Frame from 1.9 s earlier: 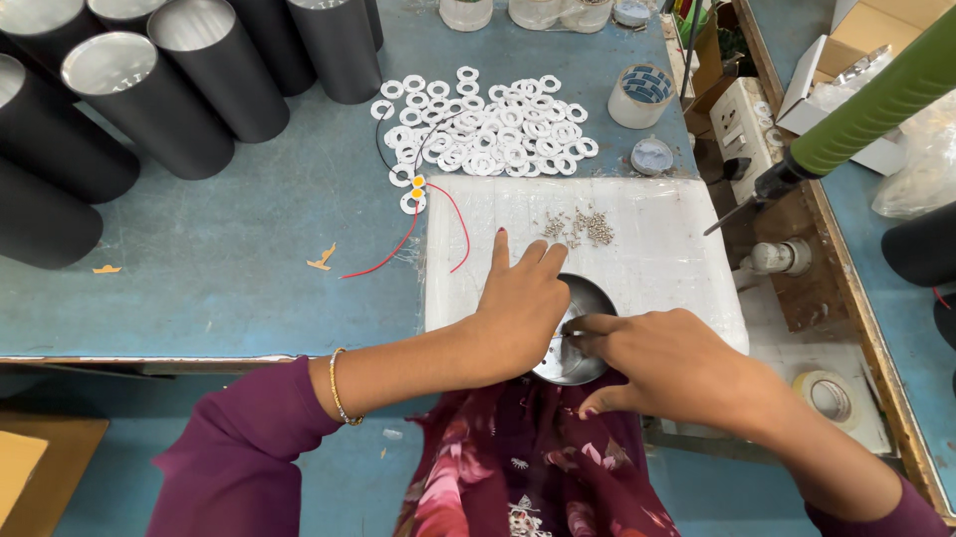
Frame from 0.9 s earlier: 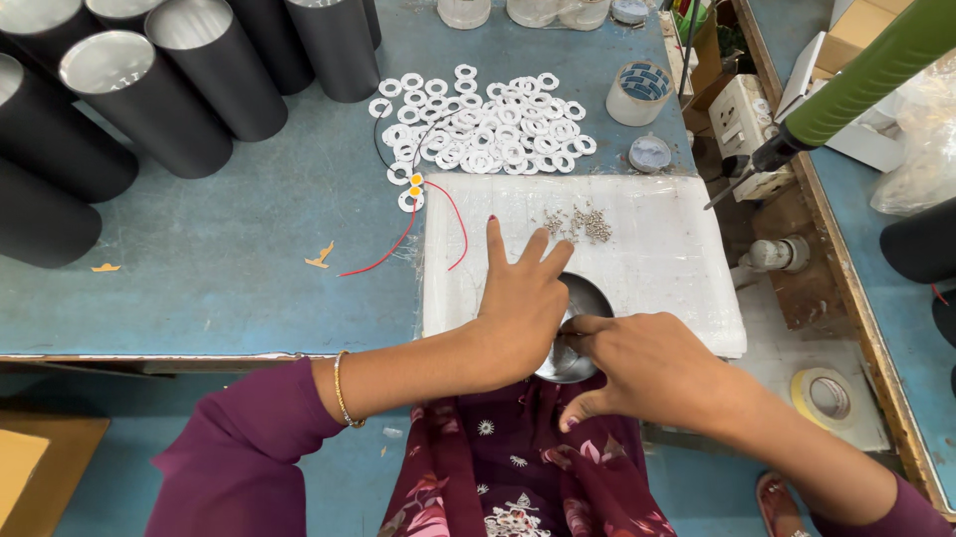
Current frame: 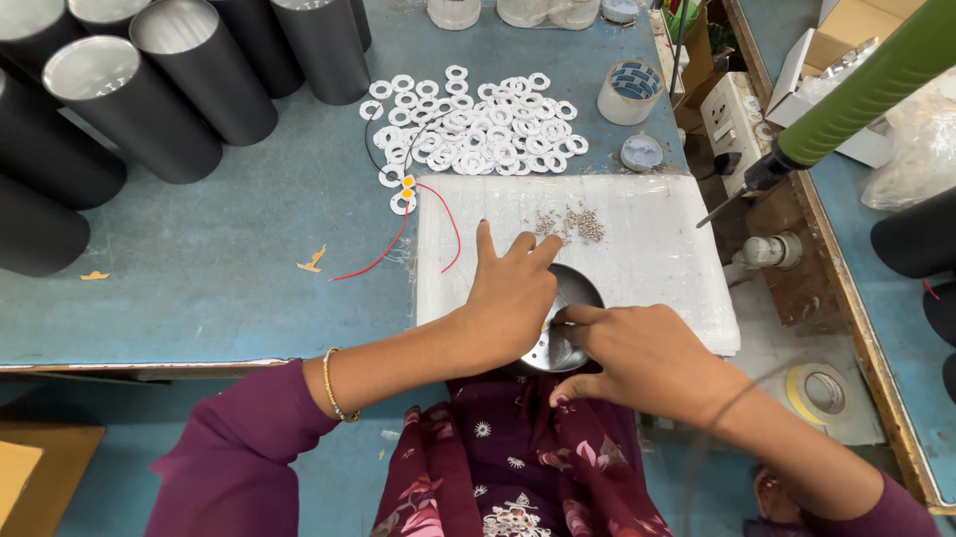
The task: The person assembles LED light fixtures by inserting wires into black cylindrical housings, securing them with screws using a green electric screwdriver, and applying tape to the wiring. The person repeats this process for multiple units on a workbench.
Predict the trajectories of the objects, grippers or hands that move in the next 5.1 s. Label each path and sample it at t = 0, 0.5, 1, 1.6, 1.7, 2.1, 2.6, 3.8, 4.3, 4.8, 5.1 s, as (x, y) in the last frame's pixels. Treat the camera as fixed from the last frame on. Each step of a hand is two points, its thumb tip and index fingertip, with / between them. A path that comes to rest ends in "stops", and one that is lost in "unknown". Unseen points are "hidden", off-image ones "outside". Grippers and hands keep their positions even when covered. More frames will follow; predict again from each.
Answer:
black cylindrical lamp housing: (554, 318) (557, 322) (558, 329) (559, 328) (559, 329) (556, 327) (544, 325) (550, 325) (539, 331) (540, 329) (553, 326)
white plastic ring: hidden hidden hidden hidden hidden hidden hidden (556, 157) (538, 333) stops
left hand: (523, 318)/(528, 302) (528, 326)/(529, 304) (528, 327)/(533, 310) (532, 327)/(534, 305) (531, 330)/(534, 306) (533, 336)/(535, 307) (514, 394)/(517, 260) (530, 389)/(518, 278) stops
right hand: (559, 403)/(587, 346) (558, 406)/(571, 341) (558, 422)/(589, 352) (570, 402)/(557, 331) (574, 404)/(555, 332) (586, 406)/(551, 337) (584, 400)/(533, 326) (533, 163)/(560, 132) (553, 348)/(521, 312) (577, 336)/(563, 302) (566, 389)/(569, 331)

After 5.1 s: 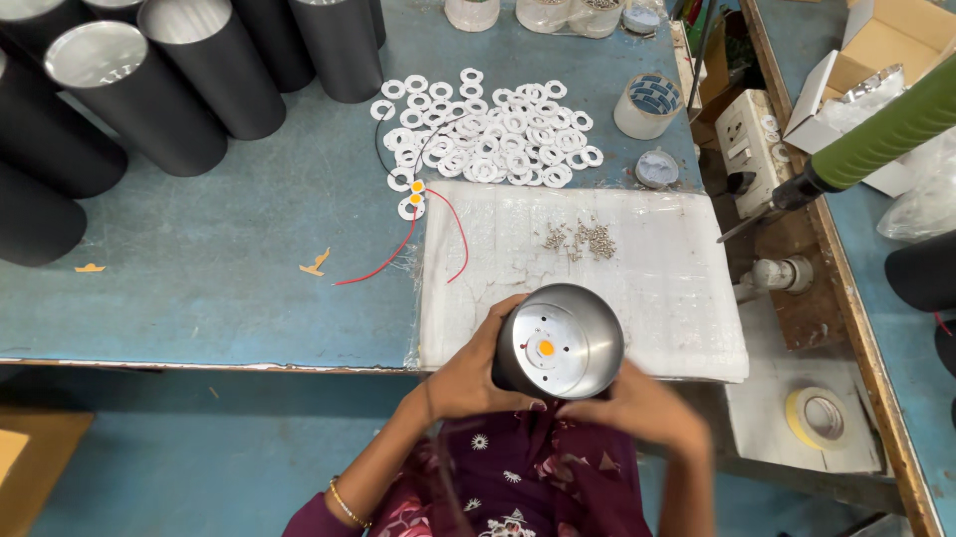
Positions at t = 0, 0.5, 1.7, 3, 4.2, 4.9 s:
black cylindrical lamp housing: (559, 343) (568, 356) (568, 363) (559, 340) (533, 340) (524, 340)
green electric screwdriver: (881, 128) (881, 128) (881, 128) (881, 128) (881, 128) outside
white plastic ring: (545, 349) (550, 362) hidden hidden hidden (524, 339)
yellow LED chip with wires: (545, 348) hidden hidden hidden (530, 346) (522, 339)
small silver screw: hidden hidden hidden (608, 257) (705, 251) (718, 276)
left hand: (540, 411)/(530, 294) (547, 364)/(556, 344) (543, 352)/(551, 343) (542, 331)/(548, 324) (516, 333)/(538, 329) (507, 333)/(532, 325)
right hand: (569, 408)/(574, 347) (535, 413)/(537, 359) (535, 413)/(538, 357) (613, 263)/(609, 252) (707, 254)/(707, 250) (873, 168)/(871, 90)

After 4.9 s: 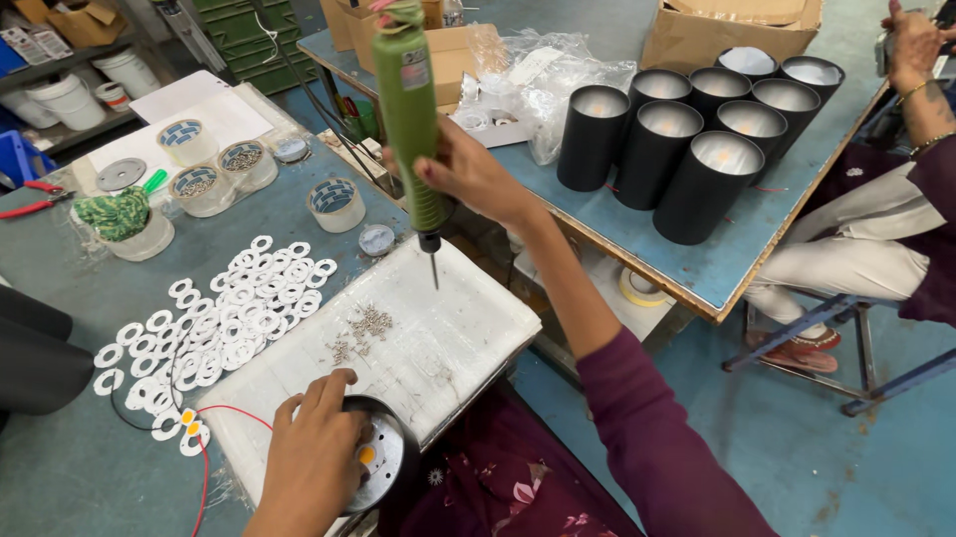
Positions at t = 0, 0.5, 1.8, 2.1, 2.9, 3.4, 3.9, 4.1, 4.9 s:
black cylindrical lamp housing: (369, 453) (371, 455) (387, 433) (389, 432) (388, 429) (382, 431) (355, 426) (328, 415) (319, 415)
green electric screwdriver: (411, 127) (385, 157) (483, 322) (466, 316) (468, 309) (398, 248) (478, 169) (451, 180) (453, 253)
white plastic ring: (367, 453) (367, 455) hidden hidden hidden hidden (349, 437) (326, 419) (327, 417)
yellow LED chip with wires: (366, 455) (366, 455) hidden hidden hidden hidden (351, 434) (328, 417) (327, 417)
small silver screw: (438, 291) (455, 387) hidden hidden hidden hidden hidden hidden hidden
left hand: (349, 463)/(364, 436) (352, 467)/(369, 432) (386, 436)/(387, 430) (390, 437)/(390, 434) (392, 429)/(391, 420) (380, 429)/(384, 419) (325, 416)/(341, 391) (301, 388)/(325, 365) (366, 298)/(361, 292)
right hand: (429, 174)/(408, 125) (445, 125)/(366, 233) (530, 338)/(444, 338) (509, 330)/(429, 343) (545, 317)/(424, 371) (457, 294)/(374, 343) (525, 200)/(444, 238) (489, 218)/(420, 249) (494, 270)/(418, 304)

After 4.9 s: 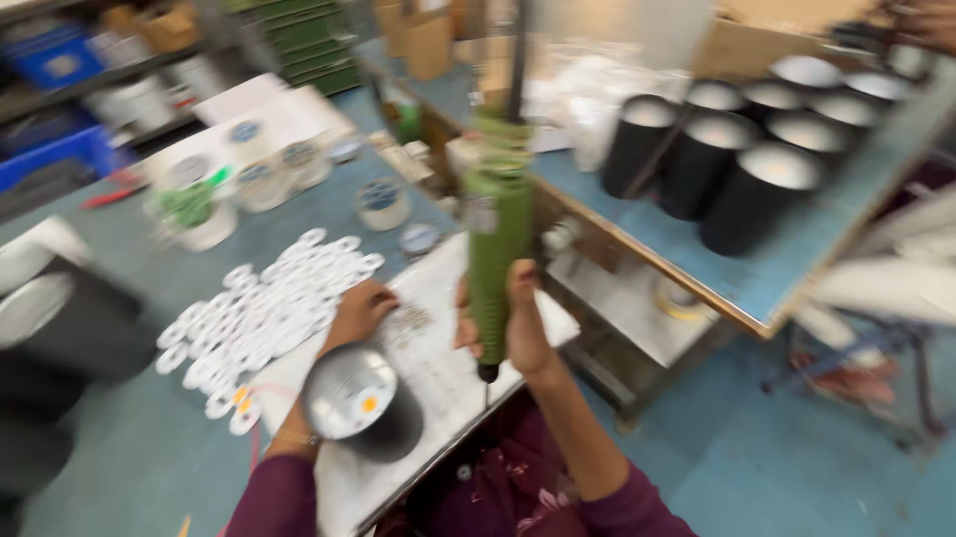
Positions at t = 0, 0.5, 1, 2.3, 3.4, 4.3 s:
green electric screwdriver: (497, 254) (485, 266) (483, 273) (494, 306) (505, 291) (580, 267)
small silver screw: hidden hidden (353, 292) (480, 496) hidden hidden
left hand: (408, 294)/(403, 287) (398, 295)/(396, 288) (358, 287)/(357, 280) (473, 501)/(452, 489) (411, 471)/(318, 458) (436, 426)/(297, 386)
right hand: (538, 271)/(461, 300) (535, 282)/(461, 315) (536, 294)/(464, 329) (561, 308)/(456, 382) (572, 302)/(468, 375) (665, 244)/(544, 315)

